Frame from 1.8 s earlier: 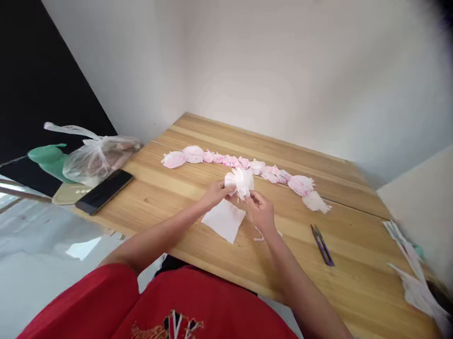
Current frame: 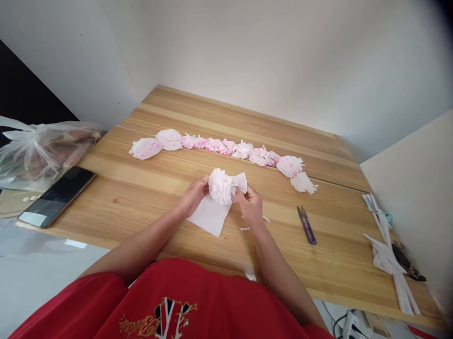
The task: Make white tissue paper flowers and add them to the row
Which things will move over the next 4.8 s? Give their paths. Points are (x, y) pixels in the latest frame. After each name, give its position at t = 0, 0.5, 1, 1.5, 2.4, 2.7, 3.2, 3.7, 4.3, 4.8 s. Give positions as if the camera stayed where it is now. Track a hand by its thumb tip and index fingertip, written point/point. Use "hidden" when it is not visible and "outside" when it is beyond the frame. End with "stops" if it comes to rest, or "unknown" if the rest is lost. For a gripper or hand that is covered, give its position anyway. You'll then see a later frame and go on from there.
white tissue paper flower: (225, 186) (226, 185) (210, 187) (219, 188) (214, 185) (220, 183) (221, 186) (224, 193) (218, 183) (220, 184)
left hand: (211, 179)/(220, 183) (218, 189)/(220, 176) (208, 174)/(209, 177) (214, 182)/(210, 180) (218, 187)/(213, 183) (221, 188)/(220, 187) (215, 184)/(215, 183) (220, 190)/(218, 189) (213, 181)/(214, 181) (214, 184)/(211, 183)
right hand: (235, 188)/(230, 188) (239, 186)/(232, 184) (247, 189)/(233, 179) (224, 194)/(227, 189) (223, 198)/(217, 189) (228, 193)/(223, 186) (238, 186)/(233, 180) (236, 187)/(232, 192) (232, 189)/(229, 194) (236, 193)/(239, 182)

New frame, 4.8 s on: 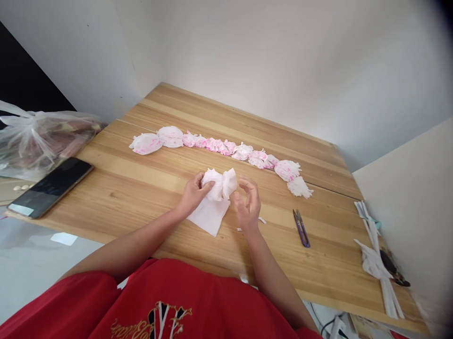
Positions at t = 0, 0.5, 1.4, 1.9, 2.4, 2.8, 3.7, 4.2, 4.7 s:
right hand: (236, 192)/(240, 182) (241, 186)/(237, 187) (227, 196)/(221, 188) (225, 194)/(223, 184) (227, 194)/(223, 189) (227, 195)/(222, 192) (236, 188)/(232, 188) (240, 189)/(243, 178) (224, 195)/(225, 182)

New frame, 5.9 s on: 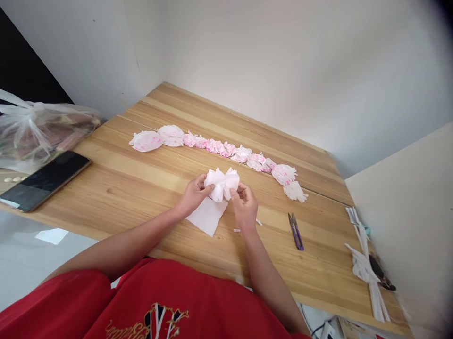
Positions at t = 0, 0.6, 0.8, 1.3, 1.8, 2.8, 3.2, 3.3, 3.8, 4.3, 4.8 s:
left hand: (217, 186)/(216, 181) (218, 185)/(217, 181) (218, 187)/(218, 180) (217, 186)/(217, 178) (218, 187)/(212, 185) (216, 185)/(214, 185) (209, 177)/(215, 190) (210, 177)/(216, 190) (221, 189)/(220, 183) (215, 188)/(216, 186) (217, 192)/(220, 190)
right hand: (234, 188)/(233, 186) (227, 195)/(225, 185) (224, 194)/(225, 181) (236, 188)/(232, 184) (233, 189)/(230, 186) (224, 198)/(220, 192) (216, 198)/(219, 185) (217, 197)/(219, 185) (225, 194)/(219, 189) (228, 190)/(226, 186) (231, 189)/(227, 192)

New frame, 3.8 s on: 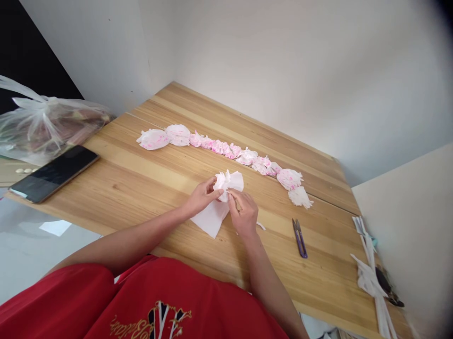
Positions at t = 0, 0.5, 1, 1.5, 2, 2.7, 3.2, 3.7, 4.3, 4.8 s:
left hand: (226, 191)/(226, 185) (220, 190)/(221, 188) (222, 194)/(225, 192) (225, 195)/(228, 181) (223, 192)/(229, 180) (221, 189)/(224, 174) (223, 191)/(226, 176) (221, 197)/(227, 186) (222, 189)/(224, 189) (222, 193)/(230, 193)
right hand: (230, 197)/(225, 191) (233, 193)/(231, 188) (236, 192)/(232, 194) (237, 192)/(234, 196) (246, 190)/(242, 190) (231, 195)/(228, 191) (234, 194)/(230, 193) (233, 194)/(232, 194) (240, 192)/(239, 186) (231, 195)/(227, 190)

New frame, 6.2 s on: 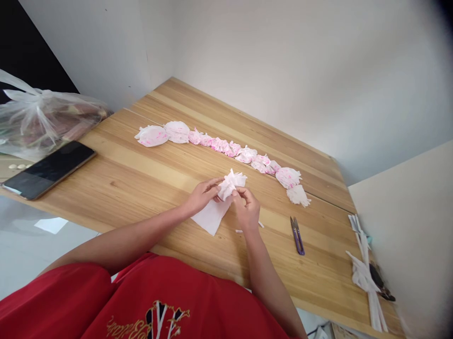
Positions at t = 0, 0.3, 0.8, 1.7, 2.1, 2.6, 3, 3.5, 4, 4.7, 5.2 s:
left hand: (222, 189)/(226, 181) (223, 185)/(222, 193) (223, 186)/(220, 197) (222, 182)/(221, 187) (223, 184)/(221, 188) (221, 197)/(226, 193) (222, 194)/(230, 188) (225, 194)/(230, 185) (226, 190)/(225, 178) (229, 192)/(222, 190) (225, 187)/(220, 186)
right hand: (234, 192)/(231, 193) (232, 193)/(229, 194) (231, 192)/(231, 193) (232, 191)/(231, 193) (237, 194)/(235, 195) (227, 193)/(226, 191) (225, 194)/(226, 190) (229, 193)/(226, 193) (231, 192)/(226, 191) (230, 194)/(224, 191) (235, 190)/(230, 189)

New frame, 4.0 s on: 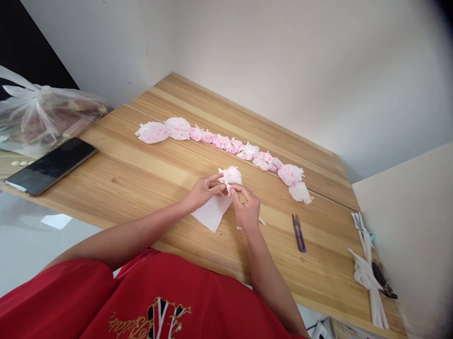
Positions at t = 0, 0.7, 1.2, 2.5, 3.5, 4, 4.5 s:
white tissue paper flower: (230, 178) (230, 178) (231, 179) (234, 157) (233, 159) (230, 167) (232, 172)
left hand: (228, 187)/(226, 175) (230, 189)/(224, 187) (227, 184)/(222, 183) (231, 158)/(226, 158) (226, 152)/(223, 155) (223, 155)/(229, 160) unknown
right hand: (232, 189)/(228, 188) (231, 191)/(225, 188) (237, 187)/(231, 187) (244, 162)/(239, 162) (255, 166)/(243, 162) (241, 175)/(237, 168) (242, 174)/(241, 168)

